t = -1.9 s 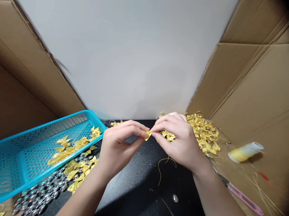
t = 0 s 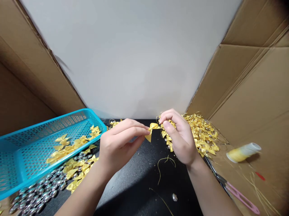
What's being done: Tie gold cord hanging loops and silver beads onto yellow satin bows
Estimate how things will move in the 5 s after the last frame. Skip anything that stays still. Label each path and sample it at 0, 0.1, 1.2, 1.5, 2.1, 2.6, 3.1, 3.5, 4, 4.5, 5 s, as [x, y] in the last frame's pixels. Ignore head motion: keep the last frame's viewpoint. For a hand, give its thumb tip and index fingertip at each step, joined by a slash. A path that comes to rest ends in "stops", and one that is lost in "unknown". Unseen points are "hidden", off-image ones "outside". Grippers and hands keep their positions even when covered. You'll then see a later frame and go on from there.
yellow satin bow: [151, 130] [151, 130] [149, 130] [149, 126] [153, 133] [145, 163] [143, 211] outside stops
thick gold cord piece: [162, 199] [162, 199] [162, 199] [162, 199] [162, 199] [162, 199] [172, 203] [154, 191] outside outside outside
pink thread snips: [237, 193] [237, 193] [237, 193] [237, 193] [237, 193] [237, 193] [237, 193] [237, 193] [237, 193] [233, 188] [235, 187]
left hand: [145, 131]/[149, 138] [146, 132]/[149, 138] [146, 134]/[151, 129] [148, 132]/[149, 126] [136, 129]/[142, 124] [150, 167]/[145, 167] [147, 212]/[145, 212] [150, 211]/[148, 196] [156, 208]/[157, 213] [184, 196]/[185, 210] [203, 199]/[205, 211]
right hand: [163, 122]/[160, 127] [155, 131]/[155, 131] [155, 127]/[152, 131] [159, 125]/[157, 129] [160, 136]/[159, 146] [163, 145]/[157, 148] [165, 205]/[167, 197] [158, 198]/[160, 203] [156, 209]/outside [231, 192]/[231, 187] [233, 187]/[234, 188]

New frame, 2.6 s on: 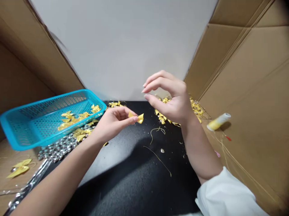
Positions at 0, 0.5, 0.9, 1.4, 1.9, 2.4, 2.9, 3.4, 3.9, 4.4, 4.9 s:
yellow satin bow: [137, 118] [138, 160] [138, 163] stops
thick gold cord piece: [159, 158] [160, 158] [147, 151] [154, 168] [164, 168] [174, 169] [177, 176] [180, 173] [180, 172] [180, 172] [191, 158]
pink thread snips: [218, 154] [218, 154] [218, 154] [218, 154] [206, 147] [208, 146] [198, 151] [200, 152] [200, 151] [201, 151] [208, 150]
left hand: [141, 120]/[137, 122] [140, 160]/[140, 161] [143, 158]/[142, 150] [146, 153]/[147, 156] [167, 146]/[167, 154] [181, 149]/[181, 155] [190, 149]/[189, 154] [193, 149]/[190, 152] [197, 150]/[190, 152] [196, 149]/[191, 151] [196, 139]/[195, 142]
right hand: [147, 96]/[143, 98] [154, 156]/[156, 152] [149, 153]/[151, 155] [146, 155]/[149, 160] [204, 149]/[205, 147] [206, 146]/[207, 147] [198, 154]/[196, 153] [201, 154]/[199, 153] [203, 154]/[200, 155] [202, 153]/[202, 155] [209, 151]/[206, 152]

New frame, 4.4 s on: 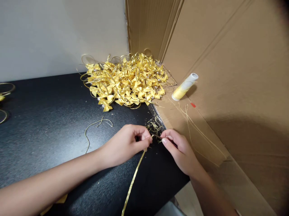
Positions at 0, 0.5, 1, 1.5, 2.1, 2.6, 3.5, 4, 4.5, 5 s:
thick gold cord piece: [134, 177] [149, 151] [141, 168] [138, 172] [152, 144] [150, 137] [93, 132] [100, 133] [104, 133] [105, 135]
pink thread snips: [161, 139] [168, 135] [163, 139] [161, 139] [174, 134] [173, 138] [125, 126] [110, 142] stops
left hand: [153, 141]/[145, 148] [151, 128]/[150, 133] [155, 141]/[152, 148] [154, 143]/[151, 149] [147, 125]/[146, 127] [138, 131]/[128, 144] [96, 134]/[86, 159] [101, 135]/[97, 153] [106, 134]/[103, 152] [107, 138]/[102, 156]
right hand: [162, 139]/[162, 143] [169, 136]/[167, 136] [164, 141]/[162, 142] [163, 141]/[161, 141] [174, 135]/[170, 135] [157, 143]/[159, 127] [134, 117]/[125, 124] [119, 133]/[114, 145] stops

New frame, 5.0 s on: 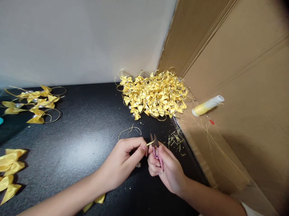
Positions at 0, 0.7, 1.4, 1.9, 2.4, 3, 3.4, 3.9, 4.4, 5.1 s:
thick gold cord piece: [149, 143] [149, 143] [97, 140] [78, 140] stops
thin curly gold cord piece: [128, 129] [128, 129] [128, 129] [128, 129] [125, 140] [130, 149] [120, 159] [102, 176] [75, 164] [79, 172]
pink thread snips: [157, 150] [159, 150] [200, 142] [204, 150] stops
left hand: [148, 146]/[143, 162] [146, 144]/[142, 160] [95, 145]/[96, 145] [85, 154]/[94, 142] [100, 160]/[106, 152] [125, 138]/[128, 138] [177, 153]/[172, 149] [83, 128]/[61, 156] [64, 177]/[47, 205] [81, 176]/[88, 180]
right hand: [159, 144]/[151, 154] [160, 143]/[153, 154] [197, 143]/[199, 141] [159, 141]/[160, 138] [143, 139]/[146, 144] [154, 137]/[158, 143] [179, 118]/[183, 124] [118, 173]/[121, 183] [81, 167]/[64, 162] [86, 165]/[87, 172]

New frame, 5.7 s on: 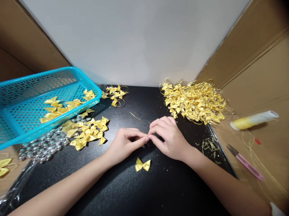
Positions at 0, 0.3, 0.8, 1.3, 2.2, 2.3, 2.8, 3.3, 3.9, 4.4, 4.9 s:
left hand: [149, 140]/[150, 143] [148, 139]/[146, 145] [146, 135]/[146, 141] [145, 135]/[144, 142] [147, 137]/[144, 144] [147, 137]/[145, 143] [148, 141]/[146, 146] [145, 135]/[144, 140] [146, 136]/[145, 141] stops
right hand: [150, 135]/[150, 139] [146, 140]/[149, 138] [146, 137]/[150, 140] [146, 137]/[150, 139] [150, 135]/[150, 138] stops

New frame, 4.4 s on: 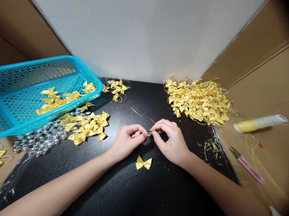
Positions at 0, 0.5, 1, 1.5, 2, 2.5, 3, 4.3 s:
right hand: [155, 132]/[152, 135] [153, 133]/[152, 137] [156, 132]/[157, 137] [151, 132]/[149, 137] [151, 134]/[151, 139] [151, 132]/[150, 136] [153, 132]/[152, 137] [148, 136]/[152, 133]

